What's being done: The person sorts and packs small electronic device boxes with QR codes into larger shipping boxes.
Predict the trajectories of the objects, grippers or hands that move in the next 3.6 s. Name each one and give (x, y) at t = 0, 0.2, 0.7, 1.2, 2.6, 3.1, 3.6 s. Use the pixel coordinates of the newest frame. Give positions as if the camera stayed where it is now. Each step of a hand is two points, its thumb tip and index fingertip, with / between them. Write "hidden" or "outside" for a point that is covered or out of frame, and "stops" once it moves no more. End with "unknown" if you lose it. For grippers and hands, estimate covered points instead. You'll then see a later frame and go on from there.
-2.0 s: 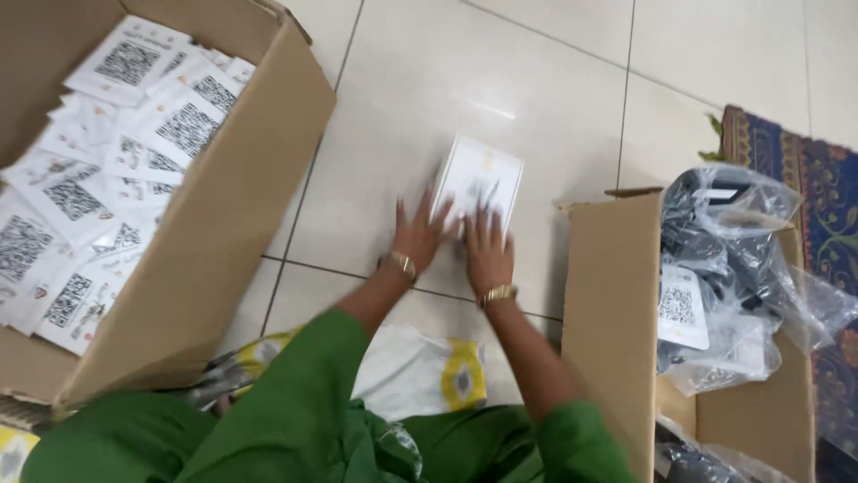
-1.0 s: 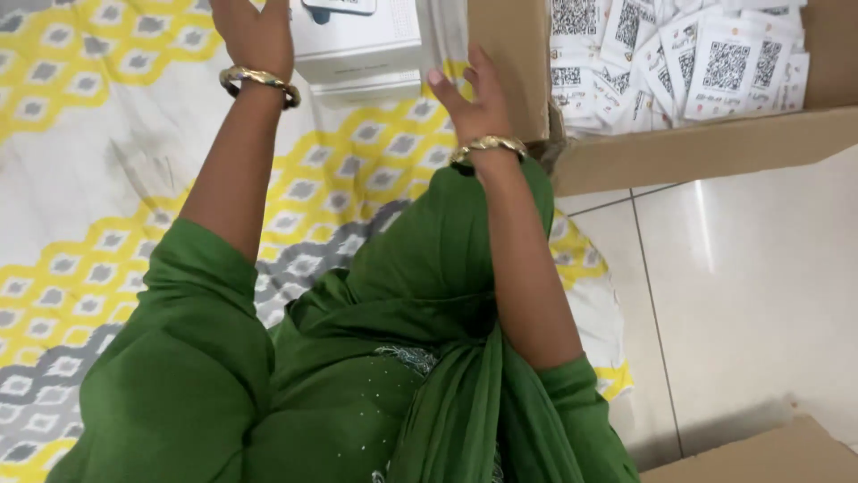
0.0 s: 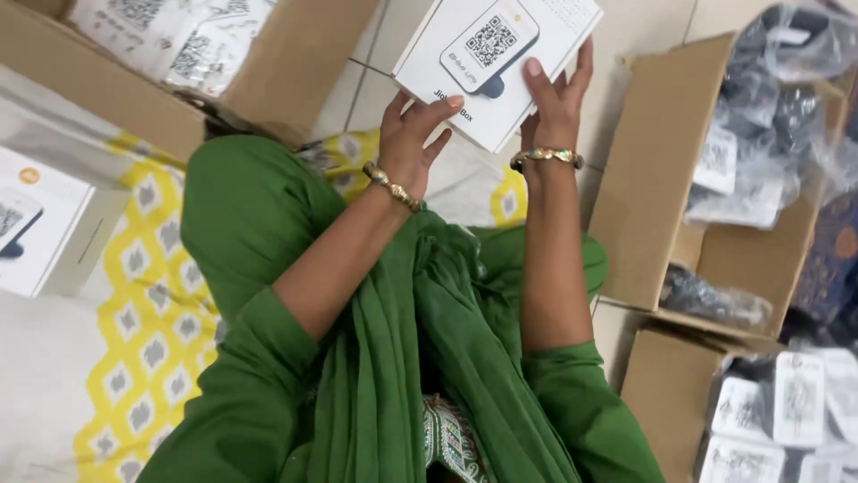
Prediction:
white device box: (496, 56) (506, 88) (519, 112) (520, 105) (569, 110) stops
left hand: (452, 106)/(425, 82) (481, 121)/(461, 117) (476, 170)/(462, 169) (474, 168)/(494, 134) (756, 280)/(760, 287) unknown
right hand: (530, 68)/(577, 37) (516, 116)/(516, 118) (512, 170)/(504, 175) (588, 122)/(599, 113) (726, 227)/(734, 223) (698, 237)/(702, 237) (702, 209)/(688, 208)

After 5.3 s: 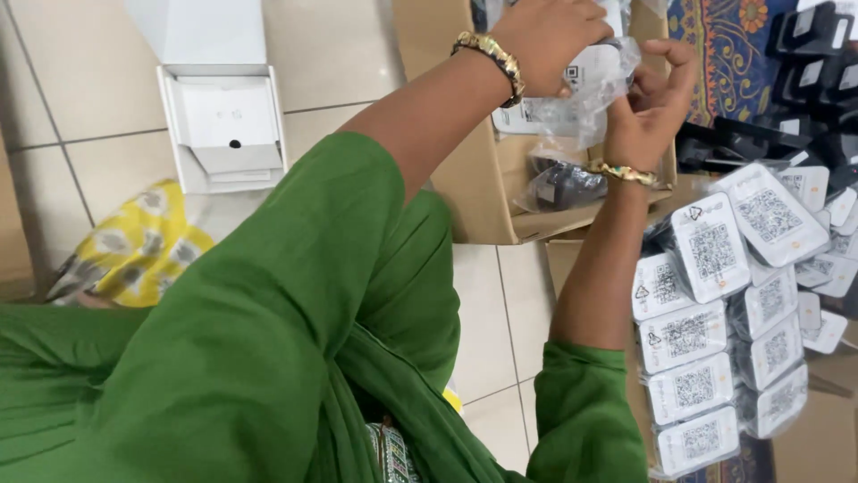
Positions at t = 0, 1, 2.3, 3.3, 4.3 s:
white device box: (221, 118) (221, 118) (230, 101) (144, 228) (53, 296)
plastic-wrapped QR code device: (590, 78) (450, 249) (188, 149) (100, 311) (80, 318)
left hand: (572, 82)/(610, 26) (429, 176)/(441, 163) (165, 114)/(123, 82) (122, 198)/(78, 147) outside
right hand: (606, 80)/(653, 45) (534, 202)/(526, 191) (252, 96)/(282, 58) (92, 186)/(66, 127) outside

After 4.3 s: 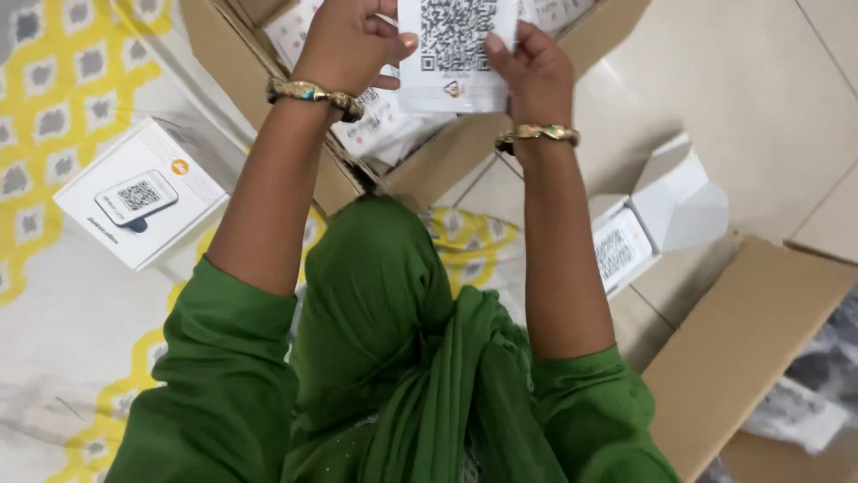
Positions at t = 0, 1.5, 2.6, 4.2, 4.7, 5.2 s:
white device box: (633, 235) (686, 241) (718, 252) (786, 362) stops
QR code card packet: (456, 47) (658, 245) (671, 248) hidden hidden hidden
left hand: (415, 41)/(405, 30) (631, 247)/(648, 233) (665, 231)/(691, 176) outside unknown
right hand: (497, 43)/(501, 32) (707, 245)/(725, 237) (691, 271)/(788, 274) outside unknown

